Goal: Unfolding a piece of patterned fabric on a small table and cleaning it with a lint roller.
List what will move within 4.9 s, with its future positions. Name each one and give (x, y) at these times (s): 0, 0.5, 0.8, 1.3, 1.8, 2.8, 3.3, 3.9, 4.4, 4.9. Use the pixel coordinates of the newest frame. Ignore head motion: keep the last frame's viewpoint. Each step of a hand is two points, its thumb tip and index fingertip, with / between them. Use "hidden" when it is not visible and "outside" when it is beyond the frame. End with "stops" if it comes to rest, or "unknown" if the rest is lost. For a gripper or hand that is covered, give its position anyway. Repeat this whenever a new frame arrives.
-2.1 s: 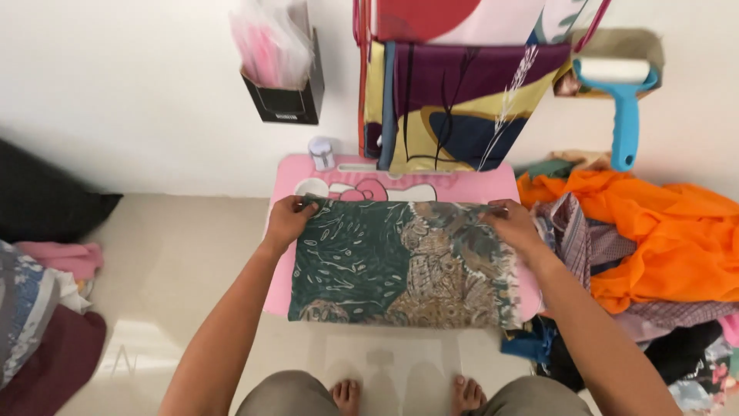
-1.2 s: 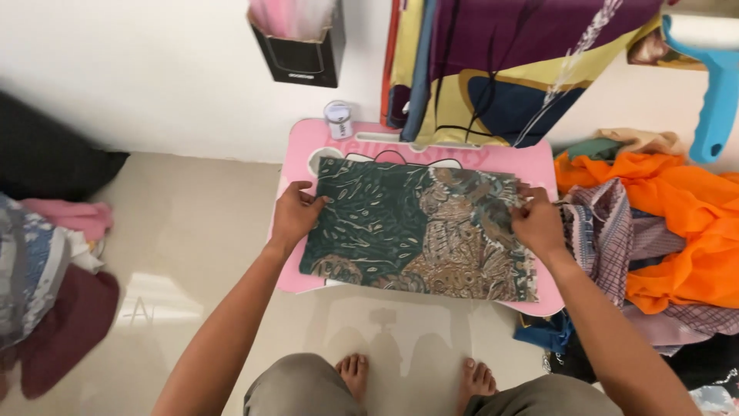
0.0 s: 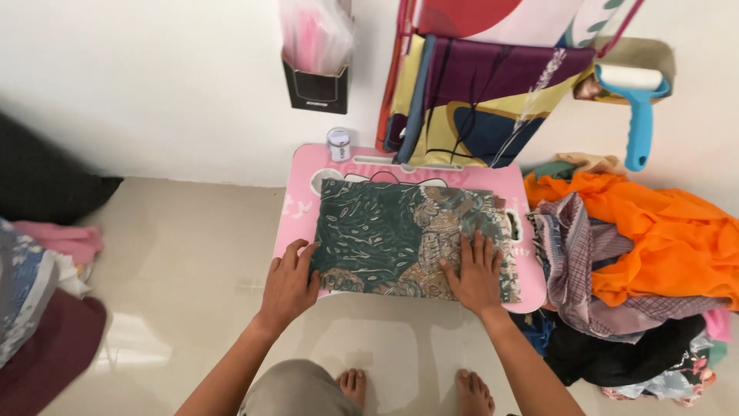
green and brown patterned fabric: (416, 239) (414, 241) (411, 227) (405, 228) stops
blue lint roller: (637, 104) (637, 104) (637, 104) (638, 97) (610, 91) (332, 184) (379, 269) (382, 220) (400, 227) (418, 226)
left hand: (316, 273)/(318, 245) (367, 252)/(354, 218) (365, 245)/(347, 213) (345, 261)/(328, 225) (334, 298)/(324, 258) (327, 311)/(323, 279) (325, 308)/(320, 281) (325, 314)/(316, 283) (374, 316)/(379, 278) (378, 314)/(381, 279)
right hand: (441, 263)/(462, 238) (414, 235)/(429, 210) (420, 222)/(434, 201) (616, 147)/(641, 149) (629, 117)/(652, 93) (324, 203)/(331, 187) (373, 294)/(378, 273) (377, 241)/(383, 226) (396, 243)/(400, 232) (414, 246)/(418, 231)

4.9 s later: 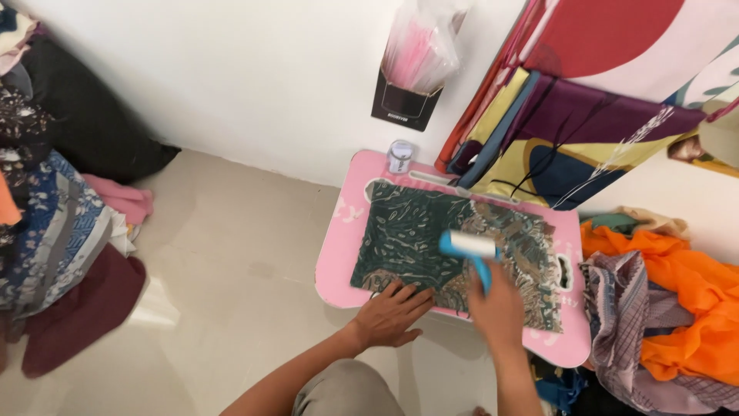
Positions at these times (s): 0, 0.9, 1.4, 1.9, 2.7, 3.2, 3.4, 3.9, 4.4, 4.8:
blue lint roller: (473, 254) (499, 299) (532, 252) (544, 253) (506, 222) (474, 275) (472, 217) (439, 263) (436, 234) (398, 195)
left hand: (422, 336)/(432, 302) (426, 328)/(439, 303) (435, 337)/(460, 308) (466, 361)/(503, 315) (456, 366)/(497, 329) (428, 357)/(468, 324) (430, 356)/(470, 325) (398, 353)/(438, 320) (377, 352)/(418, 309) (371, 353)/(411, 314)
right hand: (474, 276)/(478, 261) (499, 321)/(506, 300) (530, 273)/(535, 258) (545, 268)/(549, 253) (504, 242)/(508, 228) (474, 292)/(476, 274) (469, 235)/(473, 222) (437, 280)/(441, 266) (447, 248)/(448, 229) (412, 211)/(413, 193)

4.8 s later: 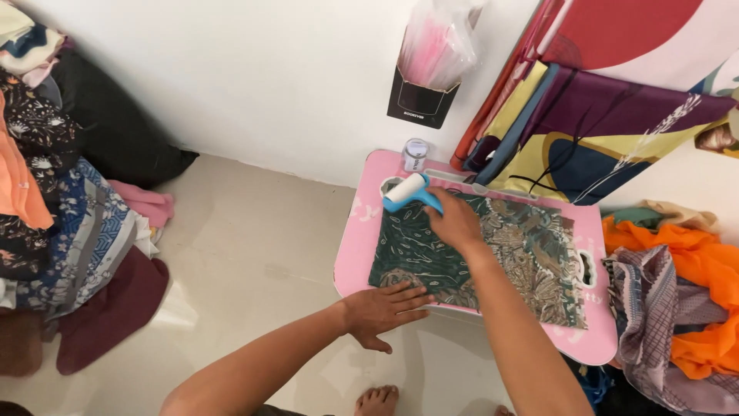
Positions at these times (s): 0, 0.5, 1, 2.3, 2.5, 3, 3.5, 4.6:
blue lint roller: (413, 194) (401, 236) (565, 284) (581, 325) (703, 256) outside outside outside
left hand: (390, 354)/(429, 314) (393, 356)/(427, 325) (396, 320)/(403, 293) (370, 278)/(373, 261) (371, 282)/(370, 262) (374, 286)/(371, 264) (410, 299)/(399, 267) (363, 288)/(381, 284)
right hand: (428, 211)/(429, 192) (424, 247)/(417, 234) (595, 293)/(585, 274) (605, 346)/(599, 329) (713, 297)/(722, 282) outside (691, 242)/(726, 227) (589, 341)/(576, 332)

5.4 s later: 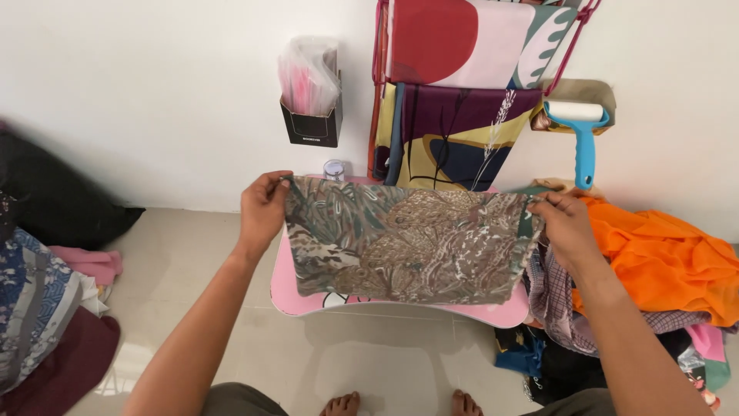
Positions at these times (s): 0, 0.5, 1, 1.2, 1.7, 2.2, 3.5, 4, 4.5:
green and brown patterned fabric: (410, 243) (407, 223) (405, 270) (403, 274) (409, 255) (406, 254) (401, 253) (396, 262) (388, 268)
left hand: (283, 185)/(291, 176) (294, 231)/(302, 224) (303, 300)/(310, 298) (300, 310)/(298, 310) (316, 218)/(319, 220) (324, 240)/(324, 237) (341, 266)/(337, 240) (321, 271)/(331, 248) (324, 250)/(325, 238)
right hand: (532, 202)/(529, 202) (520, 256)/(514, 248) (502, 320)/(491, 320) (501, 324)/(491, 325) (493, 246)/(493, 244) (483, 257)/(486, 250) (351, 280)/(367, 234) (330, 319)/(316, 289) (329, 334)/(308, 308)

